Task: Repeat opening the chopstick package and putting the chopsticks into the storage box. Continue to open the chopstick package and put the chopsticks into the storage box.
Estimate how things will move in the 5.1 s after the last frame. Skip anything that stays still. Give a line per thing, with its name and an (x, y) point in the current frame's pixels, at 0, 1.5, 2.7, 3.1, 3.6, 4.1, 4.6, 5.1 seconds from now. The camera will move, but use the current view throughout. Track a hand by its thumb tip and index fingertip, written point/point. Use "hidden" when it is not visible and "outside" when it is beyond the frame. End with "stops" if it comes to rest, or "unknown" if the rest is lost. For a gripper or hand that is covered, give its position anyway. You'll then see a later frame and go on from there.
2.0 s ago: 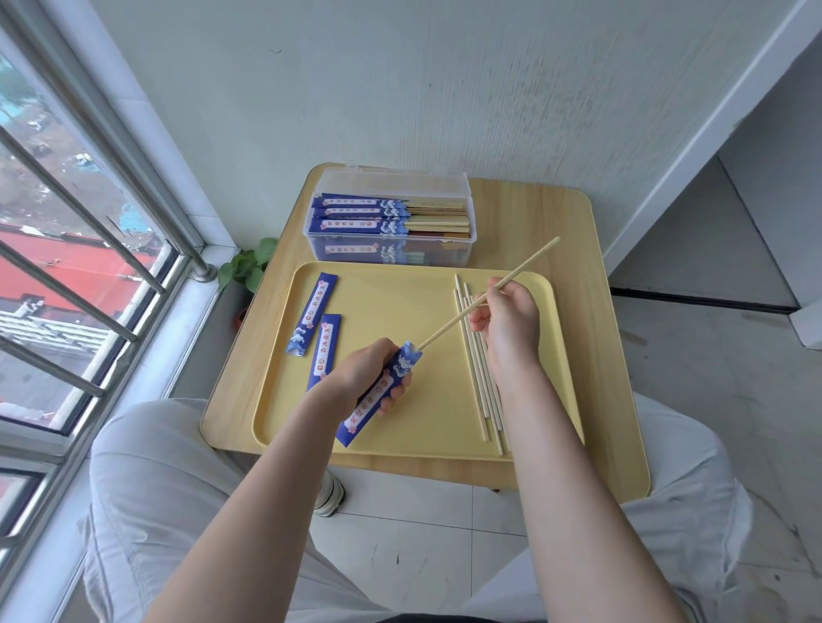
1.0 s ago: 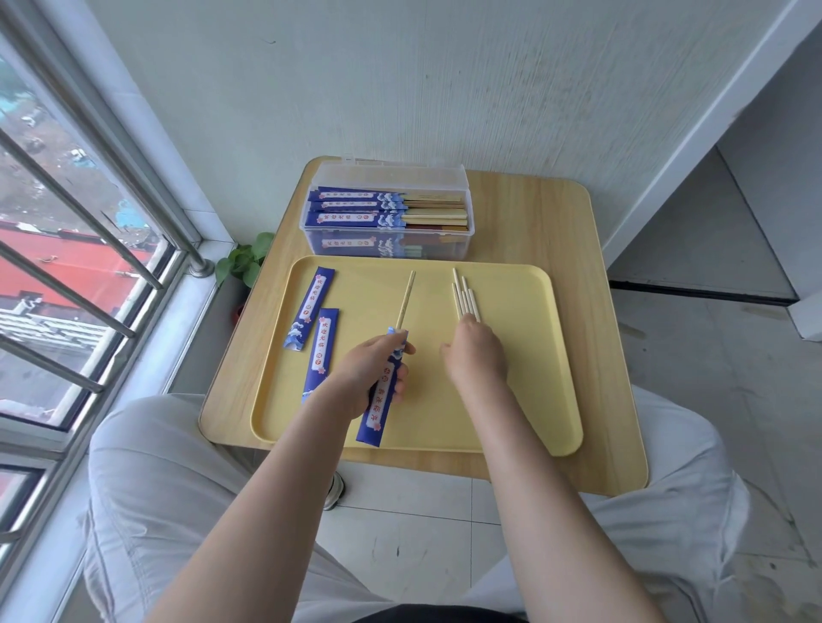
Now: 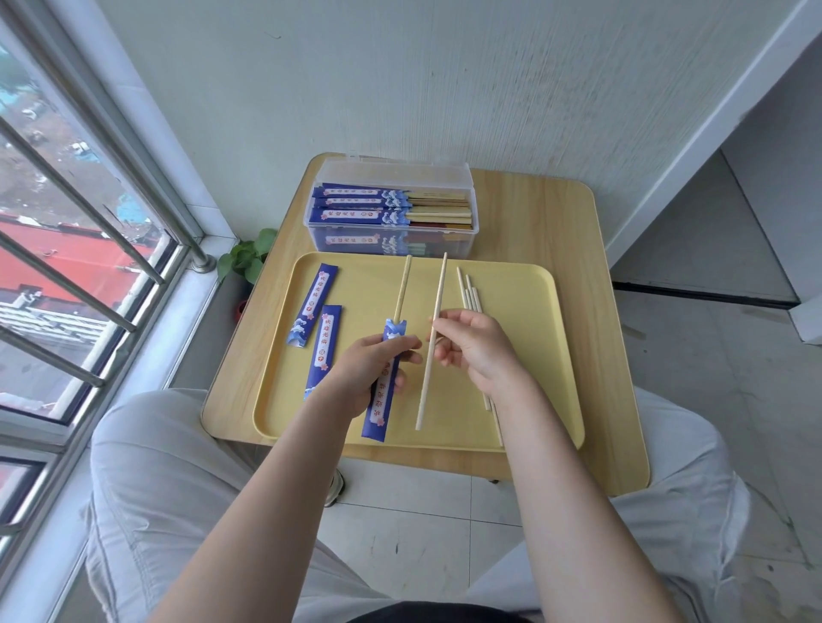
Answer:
blue paper chopstick sleeve: (384, 382) (383, 388) (390, 384) (400, 315) (434, 207) (385, 248) (367, 196) (363, 206)
wooden chopstick: (402, 293) (436, 319) (437, 292) (345, 230) (352, 201) (411, 158) (439, 197) (430, 206)
wooden chopstick: (433, 339) (477, 278) (443, 295) (349, 229) (352, 196) (416, 157) (439, 192) (430, 202)
left hand: (418, 341)/(418, 349) (402, 334)/(413, 371) (407, 321)/(421, 352) (375, 259)/(381, 263) (391, 201)/(389, 215) (399, 208)/(405, 209) (399, 183)/(405, 178) (376, 204)/(363, 182)
right hand: (431, 326)/(433, 324) (467, 286)/(461, 293) (422, 307)/(427, 320) (402, 315)/(407, 320) (475, 210)/(479, 200) (445, 183)/(444, 201) (478, 187)/(469, 196) (454, 191)/(461, 200)

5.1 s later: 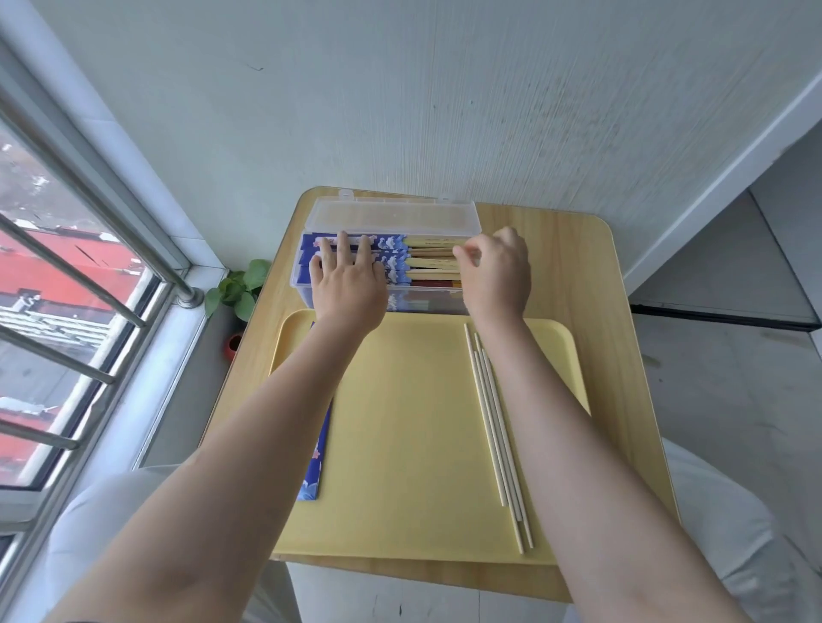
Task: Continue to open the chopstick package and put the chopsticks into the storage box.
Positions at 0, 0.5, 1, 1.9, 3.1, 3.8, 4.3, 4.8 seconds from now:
blue paper chopstick sleeve: (316, 456) (316, 456) (321, 429) (444, 477) (412, 527) (397, 560) (395, 567) (394, 545)
wooden chopstick: hidden hidden hidden hidden (477, 426) (505, 378) (507, 378) (422, 382)
left hand: (373, 260)/(358, 232) (375, 264)/(355, 237) (326, 409)/(327, 388) (440, 440)/(437, 396) (406, 409)/(422, 444) (415, 434)/(436, 468) (414, 435)/(432, 470) (413, 414)/(427, 433)
right hand: (461, 245)/(469, 253) (437, 279)/(445, 262) (389, 407)/(385, 413) (420, 415)/(440, 430) (479, 419)/(483, 431) (522, 370)/(515, 365) (518, 374)/(509, 371) (466, 423)/(478, 429)

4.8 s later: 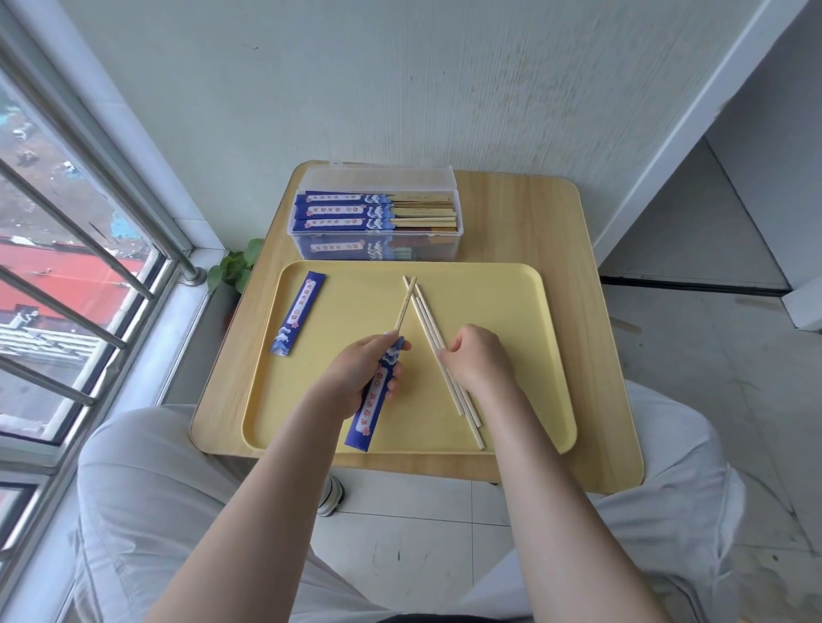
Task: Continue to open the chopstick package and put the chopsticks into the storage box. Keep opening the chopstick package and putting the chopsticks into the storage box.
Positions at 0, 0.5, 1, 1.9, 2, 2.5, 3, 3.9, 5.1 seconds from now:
blue paper chopstick sleeve: (375, 396) (372, 400) (374, 389) (373, 414) (376, 415) (376, 415) (378, 418) (380, 418) (351, 196)
wooden chopstick: (405, 310) (388, 313) (381, 296) (427, 322) (433, 323) (438, 324) (432, 335) (436, 336) (431, 200)
wooden chopstick: (443, 353) (440, 351) (430, 336) (487, 299) (492, 297) (485, 296) (459, 299) (433, 326) (431, 196)
left hand: (397, 336)/(410, 354) (387, 344)/(398, 348) (394, 332)/(401, 335) (400, 353)/(423, 375) (404, 355)/(425, 379) (407, 353)/(428, 384) (420, 355)/(429, 380) (431, 361)/(431, 375) (372, 232)/(359, 186)
right hand: (445, 347)/(456, 353) (449, 352)/(450, 351) (428, 329)/(423, 312) (492, 293)/(484, 291) (496, 292)/(489, 291) (480, 305)/(469, 302) (440, 316)/(459, 288) (455, 307)/(443, 294) (422, 198)/(425, 199)

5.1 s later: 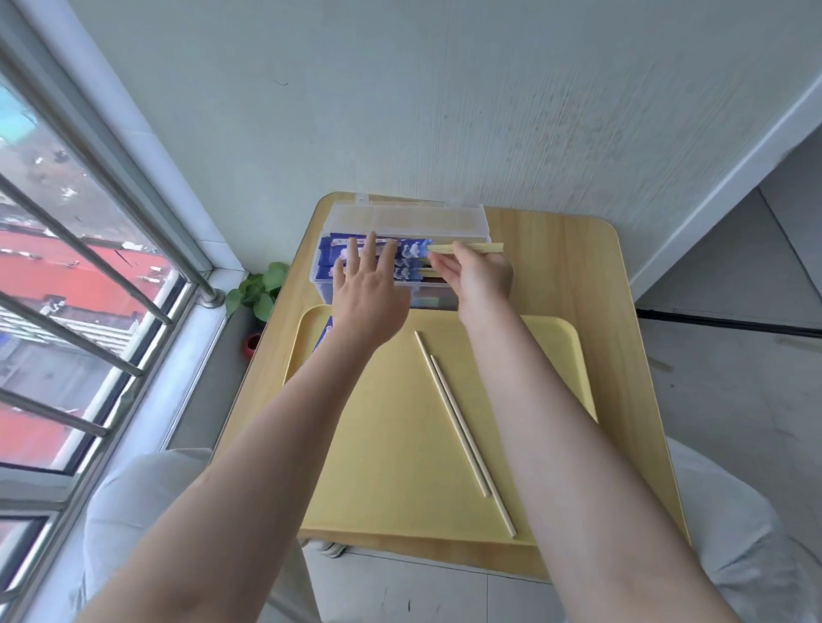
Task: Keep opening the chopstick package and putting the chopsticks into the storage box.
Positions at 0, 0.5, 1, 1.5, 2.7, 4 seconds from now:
blue paper chopstick sleeve: (324, 333) (324, 333) (324, 333) (329, 342) (393, 357) (388, 391)
wooden chopstick: (452, 414) (452, 414) (452, 414) hidden (455, 370) (473, 396)
left hand: (399, 284)/(387, 234) (415, 277)/(385, 237) (408, 275)/(387, 241) (337, 362)/(336, 339) (389, 390)/(382, 384) (385, 375)/(420, 393)
right hand: (454, 250)/(457, 250) (501, 258)/(497, 246) (429, 268)/(441, 250) (425, 333)/(427, 329) (453, 372)/(457, 391) (476, 375)/(453, 366)

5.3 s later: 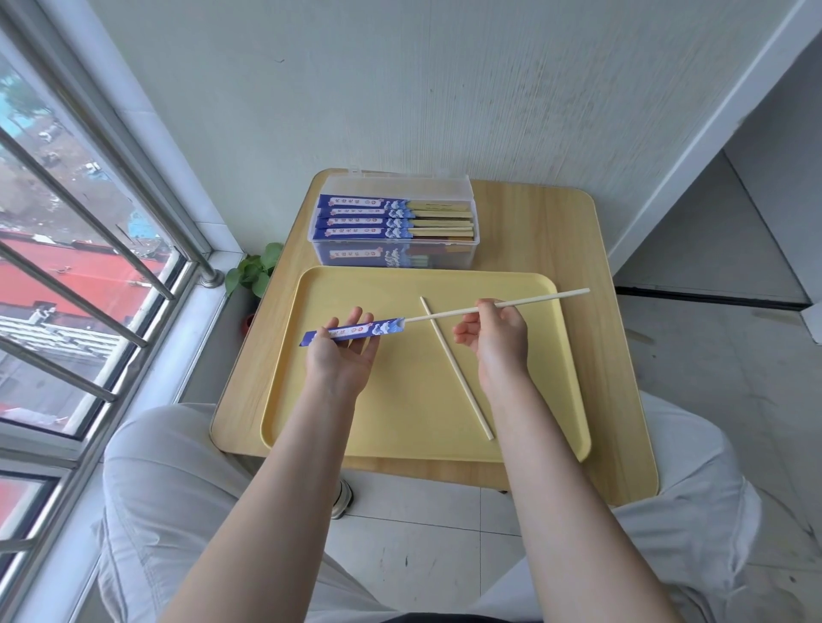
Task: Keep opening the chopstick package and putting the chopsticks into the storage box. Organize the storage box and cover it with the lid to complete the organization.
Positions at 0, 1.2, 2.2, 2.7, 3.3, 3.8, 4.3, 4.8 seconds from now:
blue paper chopstick sleeve: (352, 331) (415, 347) (383, 389) (384, 387) (386, 370) (381, 379) (399, 372) (394, 368)
wooden chopstick: (496, 304) (489, 305) (404, 298) (381, 300) (346, 297) (400, 294) (448, 313) (444, 302)
wooden chopstick: (456, 367) (456, 367) (456, 368) (434, 358) (419, 321) (510, 303) (493, 294) (455, 303)
left hand: (327, 331)/(346, 318) (430, 360)/(427, 343) (407, 325)/(407, 356) (403, 325)/(409, 341) (393, 314)/(391, 320) (378, 314)/(402, 352) (412, 333)/(419, 367) (406, 338)/(413, 347)
right hand: (481, 308)/(477, 310) (447, 322)/(455, 331) (444, 357)/(460, 358) (432, 345)/(432, 344) (442, 331)/(429, 317) (515, 302)/(511, 298) (497, 299)/(484, 299) (462, 283)/(457, 298)

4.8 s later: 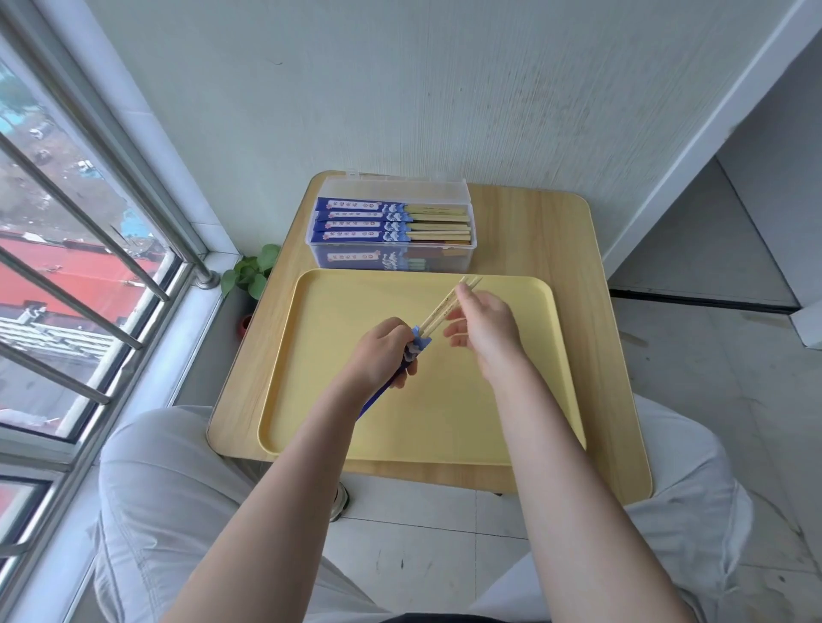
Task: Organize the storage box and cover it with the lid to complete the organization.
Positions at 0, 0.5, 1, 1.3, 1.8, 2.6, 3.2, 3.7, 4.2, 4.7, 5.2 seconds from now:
blue paper chopstick sleeve: (392, 371) (373, 262) (362, 215) (369, 214) (364, 212) (362, 217) (362, 217) hidden hidden hidden hidden
wooden chopstick: (442, 306) (455, 233) (436, 218) (433, 220) (429, 218) (439, 218) (439, 218) hidden hidden hidden hidden
wooden chopstick: (452, 307) (459, 236) (436, 210) (433, 213) (429, 212) (439, 215) (439, 215) hidden hidden hidden hidden
left hand: (404, 342)/(410, 351) (402, 238)/(407, 237) (392, 222)/(383, 200) (395, 221)/(383, 200) (385, 217)/(371, 192) (378, 215)/(371, 196) (321, 224)/(295, 212) (296, 179)/(311, 192) (319, 221)/(304, 215) (323, 231)/(322, 227) (308, 245)/(321, 240)
right hand: (459, 286)/(454, 301) (481, 227)/(480, 217) (476, 202)/(470, 194) (455, 209)/(453, 218) (448, 206)/(450, 205) (476, 188)/(463, 189) (477, 181)/(467, 185) (471, 196)/(462, 197) (461, 225)/(470, 228) (462, 230)/(455, 237) (474, 235)/(467, 241)

